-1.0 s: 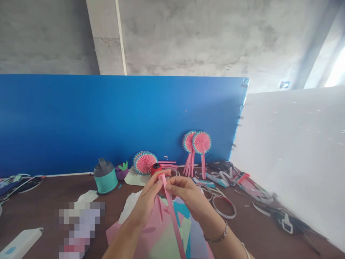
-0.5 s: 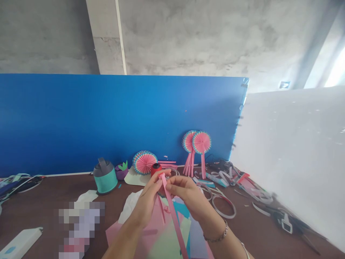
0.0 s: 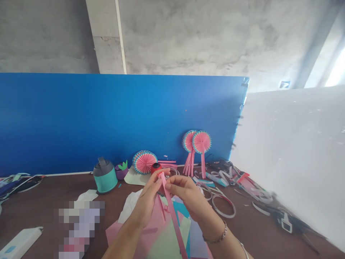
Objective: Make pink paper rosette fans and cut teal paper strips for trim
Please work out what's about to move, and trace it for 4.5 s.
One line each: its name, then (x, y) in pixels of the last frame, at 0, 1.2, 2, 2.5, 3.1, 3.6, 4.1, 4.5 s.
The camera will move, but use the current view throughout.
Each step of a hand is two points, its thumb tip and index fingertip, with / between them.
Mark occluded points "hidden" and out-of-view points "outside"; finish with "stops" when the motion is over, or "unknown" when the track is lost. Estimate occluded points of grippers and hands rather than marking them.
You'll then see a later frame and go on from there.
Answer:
pink paper rosette fan with teal trim: (164, 186) (165, 187) (158, 186) (157, 186) (157, 186) (152, 183) stops
left hand: (160, 177)/(167, 171) (161, 177)/(168, 173) (154, 171)/(161, 175) (152, 171)/(160, 177) (152, 171)/(159, 178) (145, 170)/(153, 178) (144, 170)/(150, 175) (144, 170)/(149, 174)
right hand: (164, 185)/(167, 190) (165, 185)/(167, 191) (161, 192)/(167, 198) (161, 194)/(168, 205) (161, 191)/(165, 203) (157, 194)/(162, 209) (156, 192)/(165, 215) (157, 194)/(167, 213)

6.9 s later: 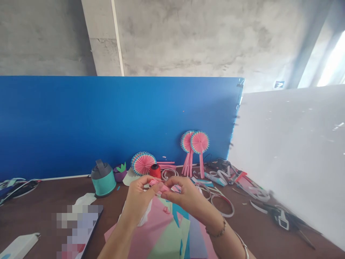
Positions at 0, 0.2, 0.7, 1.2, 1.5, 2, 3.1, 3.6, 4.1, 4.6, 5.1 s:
pink paper rosette fan with teal trim: (158, 186) (161, 187) (163, 188) (163, 189) (164, 185) (162, 170) (163, 164) (156, 158) (155, 161) (157, 160) (163, 164)
left hand: (163, 181)/(160, 184) (165, 186)/(162, 176) (165, 188)/(167, 185) (161, 193)/(167, 187) (159, 186)/(162, 178) (153, 178)/(154, 162) (153, 173)/(146, 161) (146, 169)/(138, 164) (154, 173)/(148, 170) (160, 174)/(157, 170) (165, 179)/(164, 178)
right hand: (162, 193)/(163, 194) (166, 193)/(168, 193) (167, 190)/(171, 191) (169, 193)/(170, 189) (172, 186)/(169, 177) (181, 171)/(176, 177) (191, 166)/(186, 167) (175, 173)/(174, 175) (164, 183)/(165, 186) (165, 179)/(166, 186) (164, 187)/(167, 191)

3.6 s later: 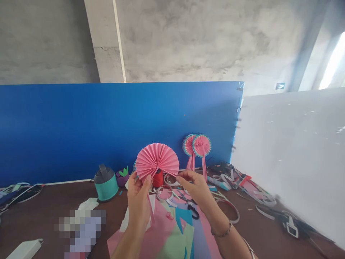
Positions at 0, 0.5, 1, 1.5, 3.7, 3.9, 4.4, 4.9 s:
pink paper rosette fan with teal trim: (157, 163) (157, 165) (159, 164) (165, 168) (158, 173) (152, 173) (149, 172) (155, 168)
left hand: (148, 173)/(140, 169) (156, 178)/(150, 174) (162, 179)/(159, 174) (167, 184)/(166, 182) (166, 183)/(168, 179) (162, 179)/(167, 176) (156, 177)/(165, 175) (173, 192)/(169, 176)
right hand: (177, 177)/(176, 179) (167, 188)/(167, 191) (167, 184)/(168, 191) (167, 192)/(170, 196) (164, 188)/(163, 185) (165, 188)/(171, 181) (169, 191)/(162, 185) (167, 186)/(168, 188)

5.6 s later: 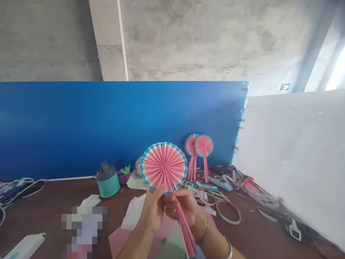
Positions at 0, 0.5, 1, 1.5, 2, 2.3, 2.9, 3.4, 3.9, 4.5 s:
pink paper rosette fan with teal trim: (164, 167) (161, 168) (154, 167) (158, 168) (162, 170) (167, 170) (165, 160) (171, 162) (169, 164) (166, 162)
left hand: (166, 183)/(167, 190) (165, 179)/(166, 192) (162, 177)/(164, 176) (165, 179)/(171, 181) (166, 180)/(171, 182) (169, 184)/(172, 184) (171, 185)/(171, 189) (173, 187)/(176, 190) (174, 188)/(171, 196) (172, 188)/(169, 197)
right hand: (174, 194)/(173, 197) (168, 193)/(167, 200) (174, 180)/(172, 184) (169, 186)/(166, 185) (169, 186)/(167, 187) (172, 188)/(171, 191) (182, 173)/(180, 171) (185, 166)/(186, 173) (185, 166)/(185, 173) (167, 183)/(173, 189)

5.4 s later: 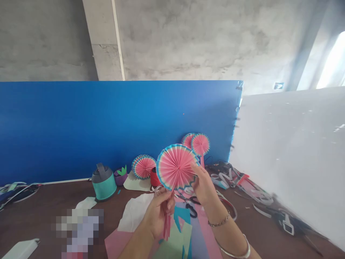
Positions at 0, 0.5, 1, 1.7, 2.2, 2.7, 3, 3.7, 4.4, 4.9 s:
pink paper rosette fan with teal trim: (178, 168) (185, 175) (169, 164) (173, 167) (175, 168) (166, 165) (164, 165) (160, 163) (166, 165) (189, 140)
left hand: (173, 191)/(169, 198) (175, 196)/(170, 204) (172, 189)/(168, 197) (174, 189)/(174, 193) (175, 190)/(175, 192) (172, 188)/(173, 187) (170, 187)/(171, 184) (167, 184)/(169, 189) (173, 187)/(174, 187) (182, 200)/(184, 205)
right hand: (189, 164)/(192, 172) (199, 162)/(199, 164) (181, 173)/(179, 177) (178, 174)/(176, 182) (180, 174)/(177, 181) (174, 178)/(173, 184) (172, 181)/(171, 186) (171, 184)/(169, 190) (173, 182)/(172, 187) (188, 154)/(187, 158)

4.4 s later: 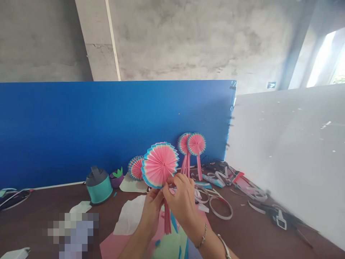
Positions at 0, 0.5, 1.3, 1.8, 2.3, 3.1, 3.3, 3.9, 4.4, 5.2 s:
pink paper rosette fan with teal trim: (161, 165) (184, 140) (166, 146) (164, 146) (152, 151) (142, 158) (142, 158) (141, 160) (140, 161) (142, 156)
left hand: (168, 188)/(170, 188) (178, 200)/(181, 206) (169, 196)/(176, 205) (170, 197)/(175, 208) unknown
right hand: (168, 183)/(167, 187) (184, 154)/(183, 158) (169, 157)/(167, 159) (169, 158)/(168, 159) (169, 159)/(169, 159) (153, 164)/(154, 165) (153, 164)/(153, 164) (154, 164)/(153, 164) (152, 166)/(154, 164) (154, 160)/(153, 161)

